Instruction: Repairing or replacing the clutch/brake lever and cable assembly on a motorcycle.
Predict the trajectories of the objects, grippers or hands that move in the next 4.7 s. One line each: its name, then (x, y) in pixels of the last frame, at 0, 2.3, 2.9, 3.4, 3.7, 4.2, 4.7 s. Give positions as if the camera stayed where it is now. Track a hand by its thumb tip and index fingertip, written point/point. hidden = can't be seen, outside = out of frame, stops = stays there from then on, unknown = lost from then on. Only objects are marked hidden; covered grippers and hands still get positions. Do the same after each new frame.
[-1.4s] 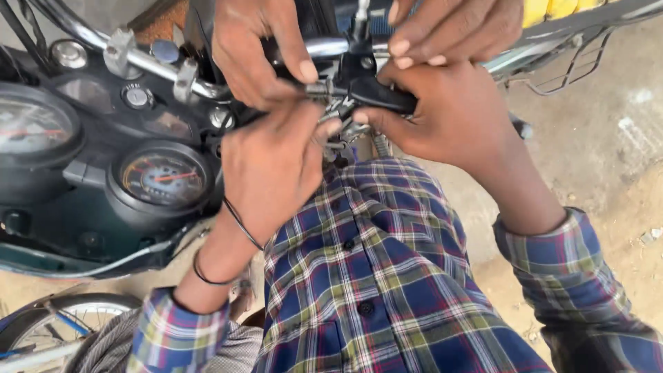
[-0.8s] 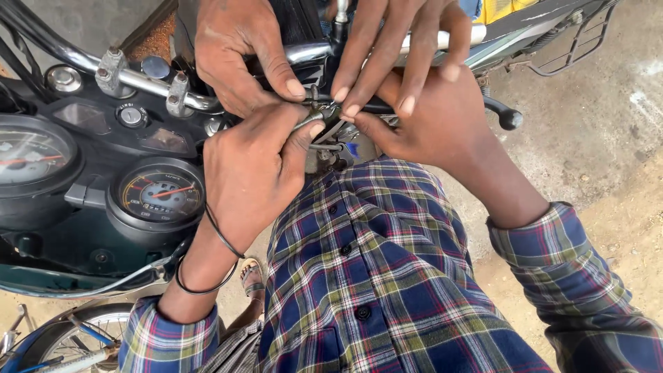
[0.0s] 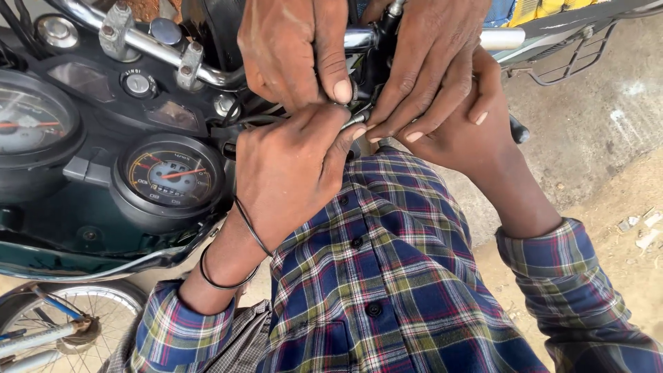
black clutch lever: (516, 128) (410, 122) (408, 123) (413, 132) (420, 134) (416, 106) (392, 82)
clutch cable with metal end: (354, 119) (365, 114) (361, 118) (360, 136) stops
left hand: (355, 127)/(342, 122) (345, 39)/(368, 7) (327, 127)/(338, 91) (273, 185)/(263, 142) (237, 189)/(218, 152) (138, 197)/(146, 195) (140, 197)/(146, 211)
right hand: (382, 125)/(387, 94) (381, 120)/(414, 102) (380, 119)/(415, 102) (385, 131)/(411, 106) (387, 137)/(406, 111) (383, 117)/(402, 94) (375, 111)/(390, 93)

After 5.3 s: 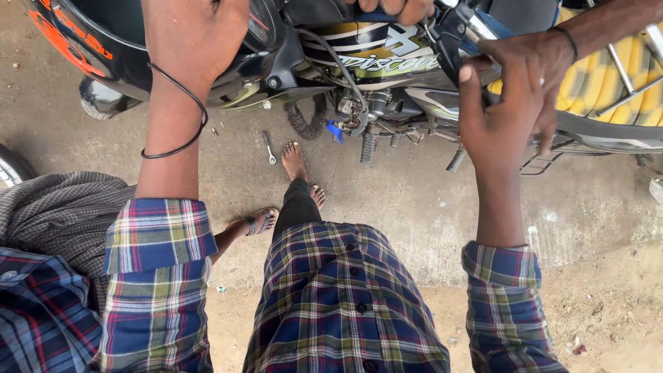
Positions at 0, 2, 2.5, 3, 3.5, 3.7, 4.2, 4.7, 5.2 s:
black clutch lever: (452, 62) (572, 277) stops
left hand: outside/(226, 9) (265, 104)/(253, 114) (237, 73)/(227, 84) (236, 78)/(229, 89) (231, 76)/(229, 86) (232, 77)/(229, 88) (232, 78)/(226, 89) (227, 71)/(220, 82) (284, 44)/(271, 60)

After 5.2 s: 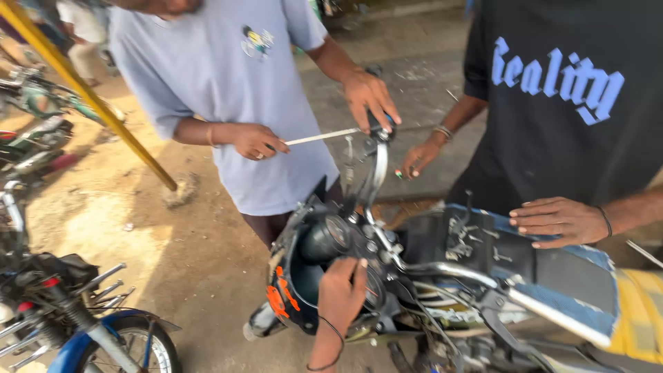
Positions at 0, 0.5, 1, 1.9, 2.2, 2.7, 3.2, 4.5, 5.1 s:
black clutch lever: (510, 337) (510, 337) (494, 362) (462, 298) (467, 285) (470, 289) (469, 292) (475, 303) (474, 295)
clutch cable with metal end: (445, 297) (445, 297) (442, 346) (430, 264) (439, 257) (445, 263) (442, 266) (463, 278) (448, 271)
left hand: (363, 263)/(357, 269) (416, 280)/(408, 281) (445, 336)/(442, 330) (427, 302)/(428, 296) (433, 292)/(425, 291) (426, 292)/(418, 289) (428, 291)/(414, 288) (431, 298)/(435, 274) (434, 283)/(423, 273)

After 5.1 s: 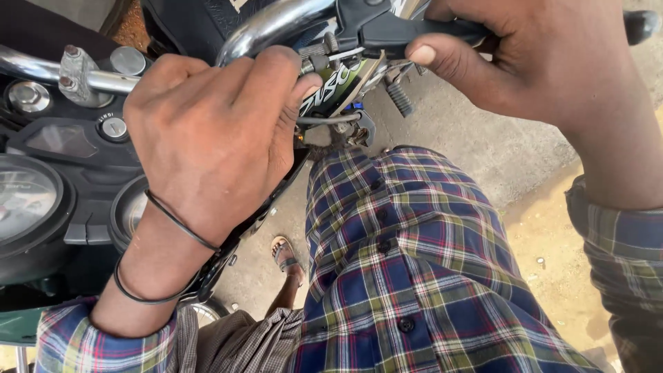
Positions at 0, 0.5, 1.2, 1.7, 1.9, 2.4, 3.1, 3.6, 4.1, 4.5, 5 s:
black clutch lever: (451, 33) (439, 35) (427, 50) (520, 53) (522, 55) (515, 52) (500, 47) (425, 48) (439, 46) (444, 53) (430, 55)
clutch cable with metal end: (311, 65) (305, 78) (300, 84) (303, 99) (306, 97) (303, 100) (305, 96) (296, 86) (297, 93) (296, 91) (293, 89)
left hand: (322, 79)/(283, 85) (302, 94)/(268, 108) (304, 97)/(268, 111) (308, 108)/(273, 122) (308, 108)/(273, 127) (306, 107)/(270, 129) (309, 105)/(274, 124) (301, 103)/(260, 110) (308, 107)/(271, 106) (306, 105)/(262, 107) (309, 100)/(268, 106)
right hand: (420, 79)/(446, 42) (401, 77)/(438, 41) (369, 89)/(417, 55) (342, 107)/(327, 61) (342, 108)/(333, 70) (335, 117)/(310, 64) (345, 107)/(323, 51) (400, 91)/(409, 35) (380, 83)/(409, 26) (394, 93)/(433, 59) (384, 92)/(403, 48)

